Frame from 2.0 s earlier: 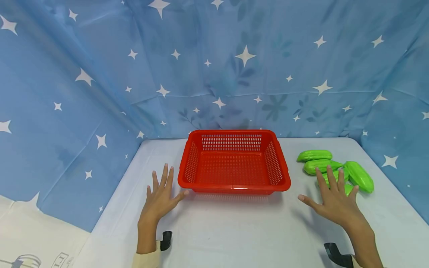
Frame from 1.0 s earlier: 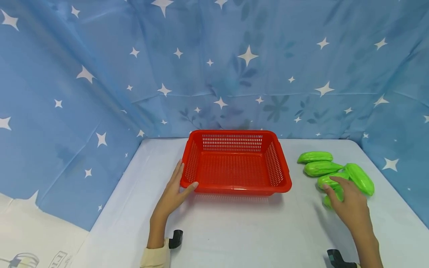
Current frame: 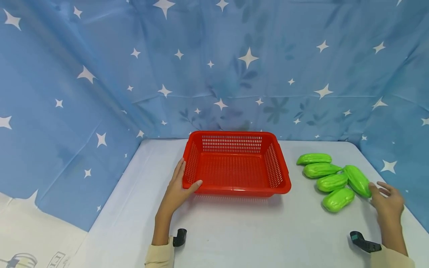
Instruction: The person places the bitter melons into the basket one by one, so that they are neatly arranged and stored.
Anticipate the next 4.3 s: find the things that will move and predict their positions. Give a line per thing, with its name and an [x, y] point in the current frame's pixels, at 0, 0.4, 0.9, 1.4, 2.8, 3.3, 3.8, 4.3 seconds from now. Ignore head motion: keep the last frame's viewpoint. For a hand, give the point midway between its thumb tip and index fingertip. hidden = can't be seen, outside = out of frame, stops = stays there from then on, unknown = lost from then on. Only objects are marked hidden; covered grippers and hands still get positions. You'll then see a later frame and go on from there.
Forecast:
green bitter melon: [358, 181] [358, 180] [359, 179] [361, 174] [315, 153] [304, 148] [287, 151] [272, 154]
right hand: [383, 183] [375, 186] [375, 185] [377, 180] [327, 149] [319, 142] unknown

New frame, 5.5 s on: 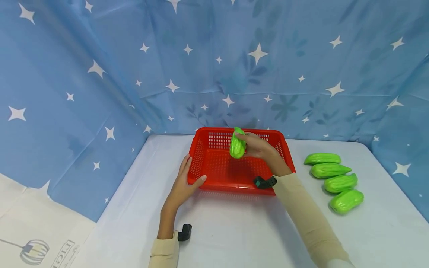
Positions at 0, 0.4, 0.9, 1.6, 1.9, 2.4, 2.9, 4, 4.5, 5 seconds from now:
green bitter melon: [238, 144] [229, 147] [222, 152] [217, 158] [215, 158] [213, 159] [209, 159] stops
right hand: [238, 136] [229, 139] [222, 146] [219, 153] [216, 153] [214, 156] [212, 154] [215, 155] [230, 147] [259, 145]

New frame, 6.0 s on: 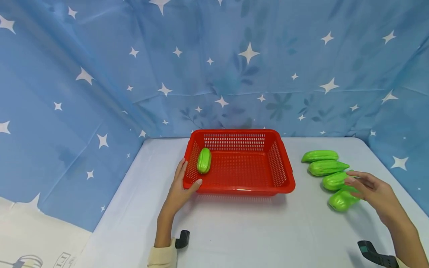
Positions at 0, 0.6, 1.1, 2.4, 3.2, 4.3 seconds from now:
green bitter melon: [344, 199] [344, 199] [347, 197] [352, 202] [361, 207] [339, 184]
right hand: [350, 177] [374, 191] [359, 191] [352, 200] [377, 199] [350, 177]

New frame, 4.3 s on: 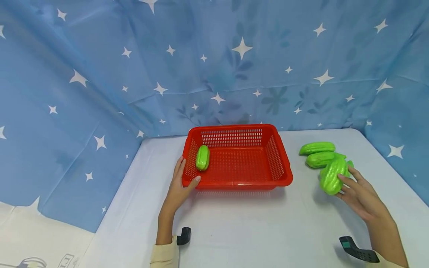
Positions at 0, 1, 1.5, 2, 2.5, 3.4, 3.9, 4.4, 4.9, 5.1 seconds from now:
green bitter melon: [334, 176] [288, 143] [264, 134] [240, 134] [225, 140] [220, 155] [217, 158] stops
right hand: [346, 169] [299, 141] [274, 130] [247, 130] [228, 136] [224, 150] [219, 155] stops

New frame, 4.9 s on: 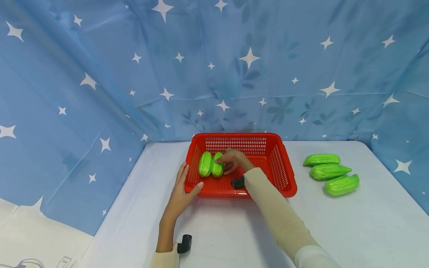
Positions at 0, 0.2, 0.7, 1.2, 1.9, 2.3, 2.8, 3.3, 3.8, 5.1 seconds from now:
green bitter melon: [343, 185] [343, 185] [343, 185] [343, 185] [343, 185] [343, 185] [343, 185] [343, 185] [344, 185] [352, 184]
right hand: [221, 161] [221, 161] [221, 161] [224, 159] [246, 137] [266, 137] [310, 153] [355, 177] [354, 189] [359, 191]

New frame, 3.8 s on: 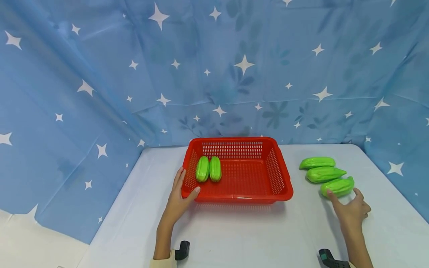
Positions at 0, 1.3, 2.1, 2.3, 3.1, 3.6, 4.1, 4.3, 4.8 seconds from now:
green bitter melon: [338, 187] [346, 186] [336, 167] [330, 166] [310, 159] [288, 148] [260, 148] [251, 148] [238, 157]
right hand: [348, 191] [353, 193] [334, 173] [329, 171] [317, 156] [295, 146] [263, 145] [253, 146] [239, 155]

